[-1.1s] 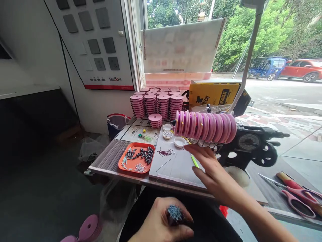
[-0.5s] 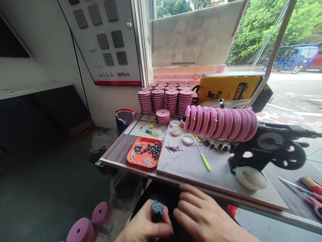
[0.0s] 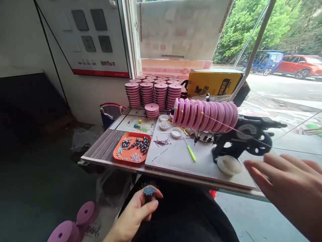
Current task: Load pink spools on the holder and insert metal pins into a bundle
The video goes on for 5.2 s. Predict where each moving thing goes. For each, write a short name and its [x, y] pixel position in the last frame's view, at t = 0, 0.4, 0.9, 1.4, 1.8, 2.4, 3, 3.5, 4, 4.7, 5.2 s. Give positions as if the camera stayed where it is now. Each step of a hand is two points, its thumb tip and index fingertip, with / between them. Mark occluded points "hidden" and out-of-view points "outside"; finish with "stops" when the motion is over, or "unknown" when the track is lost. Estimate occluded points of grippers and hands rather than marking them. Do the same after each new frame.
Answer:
bundle of blue-tipped metal pins: [149, 192] [154, 189] [146, 188] [149, 191] [151, 194] [148, 209] [135, 189] [143, 187] [145, 187] [145, 189] [143, 203]
single thin metal pin: hidden hidden [167, 194] [165, 190] [163, 193] [161, 194] hidden hidden hidden hidden [160, 191]
left hand: [158, 200]/[160, 197] [161, 192]/[159, 198] [156, 188]/[153, 197] [158, 193]/[156, 200] [158, 195]/[159, 202] [161, 199]/[163, 205] [142, 184]/[145, 196] [154, 188]/[149, 198] [152, 188]/[151, 196] [154, 190]/[151, 197] [159, 196]/[160, 199]
right hand: [247, 168]/[251, 177] [215, 193]/[217, 198] [176, 199]/[174, 203] [173, 196]/[171, 200] [172, 193]/[170, 200] [170, 197]/[168, 205] [168, 203]/[171, 221] [169, 202]/[165, 205] [169, 203]/[166, 214] [169, 201]/[166, 211] [168, 198]/[163, 196]

